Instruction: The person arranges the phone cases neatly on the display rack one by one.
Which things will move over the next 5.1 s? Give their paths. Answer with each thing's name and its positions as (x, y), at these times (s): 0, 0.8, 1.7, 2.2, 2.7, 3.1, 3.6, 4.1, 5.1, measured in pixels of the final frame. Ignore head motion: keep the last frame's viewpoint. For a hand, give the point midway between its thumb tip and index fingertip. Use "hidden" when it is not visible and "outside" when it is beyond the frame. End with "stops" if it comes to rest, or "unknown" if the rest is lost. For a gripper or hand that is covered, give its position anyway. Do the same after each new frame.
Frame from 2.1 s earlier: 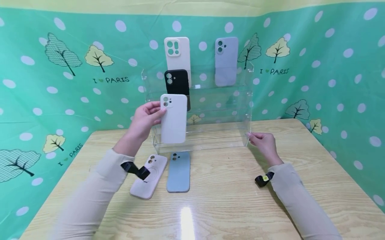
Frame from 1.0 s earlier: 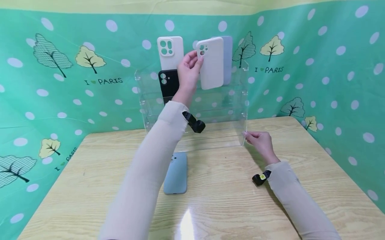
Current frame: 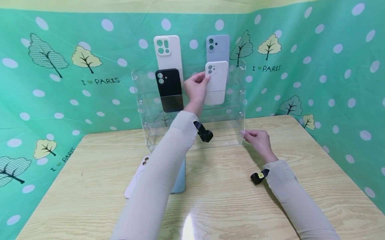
left hand: (206, 71) (203, 76) (167, 122) (148, 147) (142, 164) (142, 167) (144, 168) (142, 166) (136, 153)

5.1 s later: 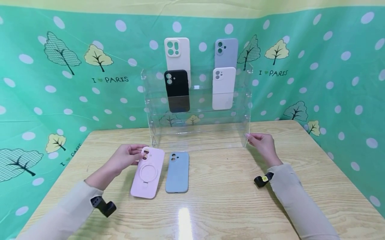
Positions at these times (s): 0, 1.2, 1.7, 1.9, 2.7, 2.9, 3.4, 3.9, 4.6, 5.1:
pink phone case with ring stand: (148, 173) (176, 102) (179, 99) (180, 99) (182, 109) stops
left hand: (142, 151) (160, 84) (163, 82) (163, 83) (167, 95) (168, 97) (167, 99) (162, 108) (172, 155) (173, 159)

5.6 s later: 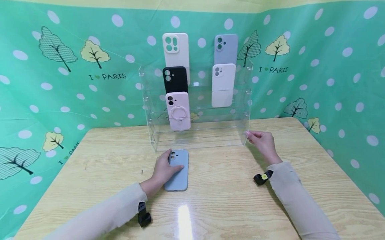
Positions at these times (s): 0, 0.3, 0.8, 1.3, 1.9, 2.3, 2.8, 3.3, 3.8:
gray-blue phone case: (177, 170) (179, 172) (184, 178) (184, 173) (196, 151) (207, 122) (211, 93) (219, 96) (224, 105)
left hand: (173, 158) (176, 158) (180, 156) (179, 148) (189, 126) (194, 98) (197, 73) (206, 79) (216, 86)

